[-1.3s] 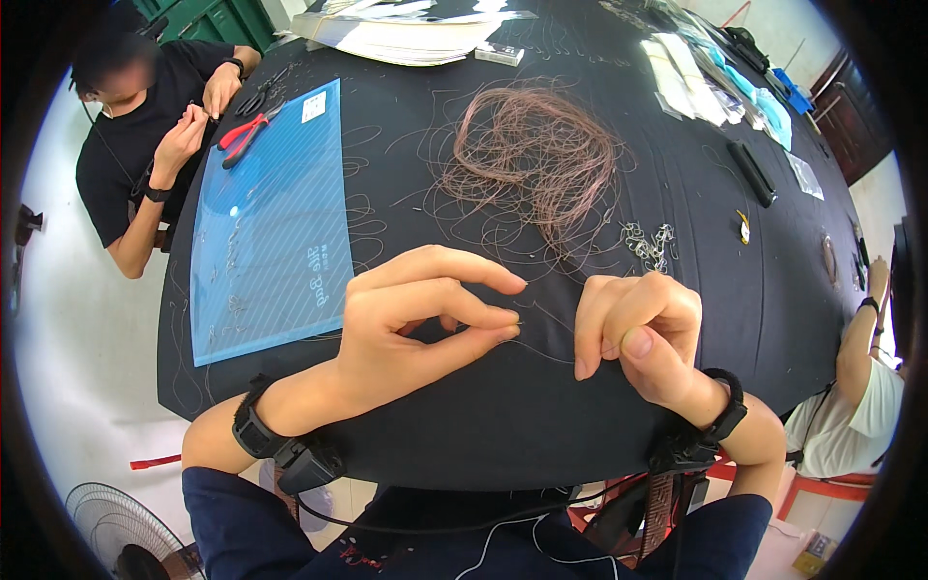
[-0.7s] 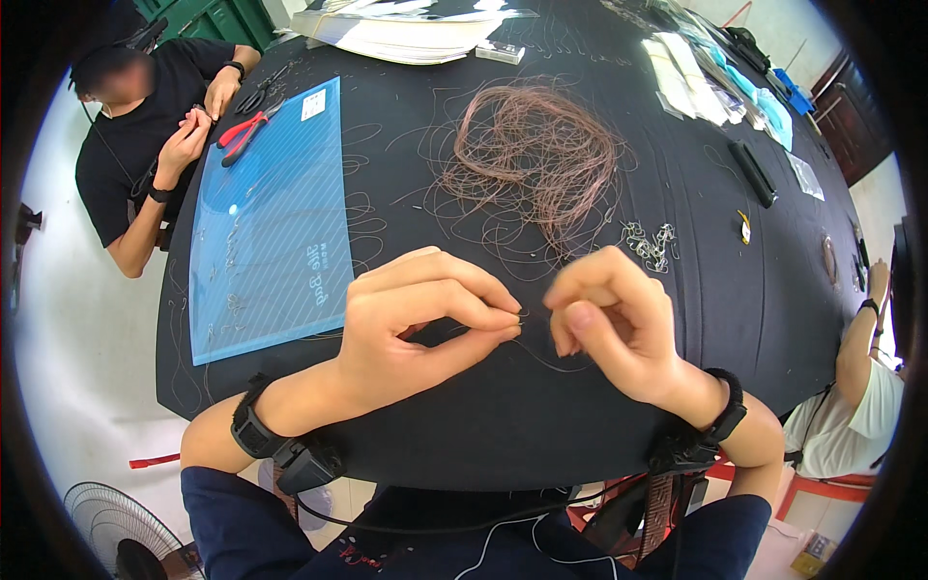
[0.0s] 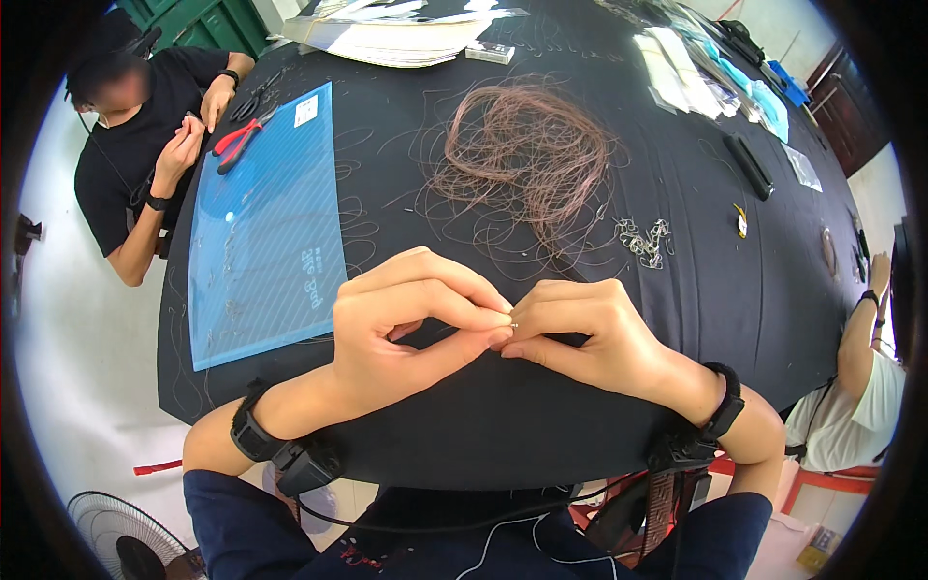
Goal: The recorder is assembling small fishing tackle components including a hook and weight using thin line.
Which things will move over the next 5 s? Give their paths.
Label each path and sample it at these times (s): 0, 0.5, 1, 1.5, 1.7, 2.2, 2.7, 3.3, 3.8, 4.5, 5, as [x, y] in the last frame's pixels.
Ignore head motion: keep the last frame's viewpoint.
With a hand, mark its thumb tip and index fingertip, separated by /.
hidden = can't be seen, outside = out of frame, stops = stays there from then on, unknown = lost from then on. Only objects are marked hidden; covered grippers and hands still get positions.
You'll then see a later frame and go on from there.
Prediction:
small metal fishing hook: [512, 323] [506, 312] [510, 319] [518, 332] [520, 335] [521, 340] [523, 344] [525, 346] [524, 349] [521, 342] [518, 337]
thin strand of fishing line: [515, 333] [511, 335] [519, 342] [518, 355] [522, 357] [541, 358] [539, 358] [541, 358] [543, 356] [531, 356] [528, 357]
left hand: [491, 332]/[497, 327] [486, 320]/[491, 314] [484, 325]/[493, 317] [493, 339]/[496, 329] [495, 340]/[499, 332] [496, 344]/[501, 334] [500, 348]/[501, 340] [502, 352]/[506, 342] [502, 356]/[507, 347] unknown
right hand: [514, 353]/[508, 342] [518, 372]/[519, 362] [534, 366]/[533, 361] [528, 369]/[535, 364] [529, 371]/[536, 363] [547, 336]/[547, 332] [544, 327]/[546, 328] [544, 335]/[541, 339] [553, 315]/[560, 316] [547, 372]/[554, 374] [547, 371]/[546, 372]

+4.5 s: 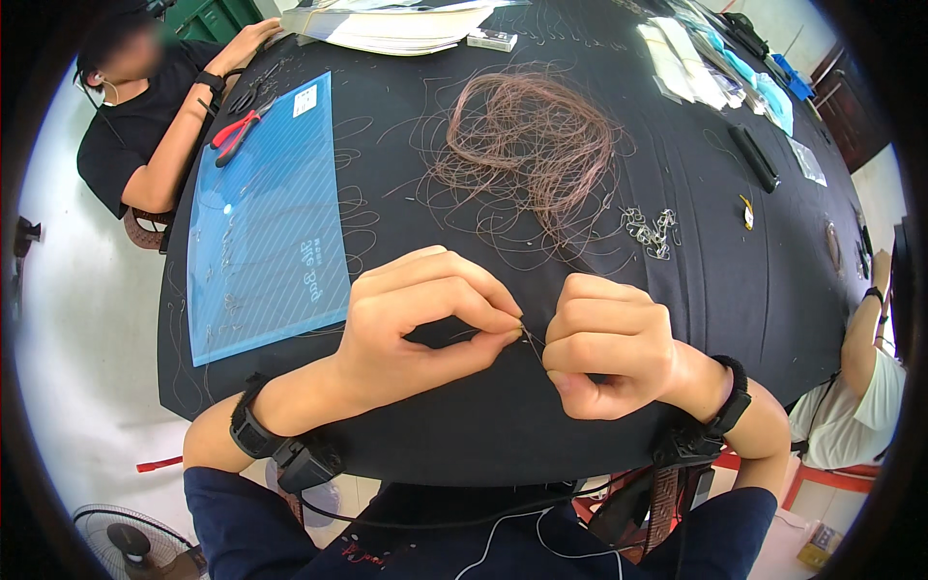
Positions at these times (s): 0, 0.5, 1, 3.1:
thin strand of fishing line: [535, 348] [531, 349] [529, 351] [540, 327]
right hand: [551, 364]/[558, 366] [551, 363]/[550, 364] [540, 371]/[547, 366] [552, 308]/[559, 305]

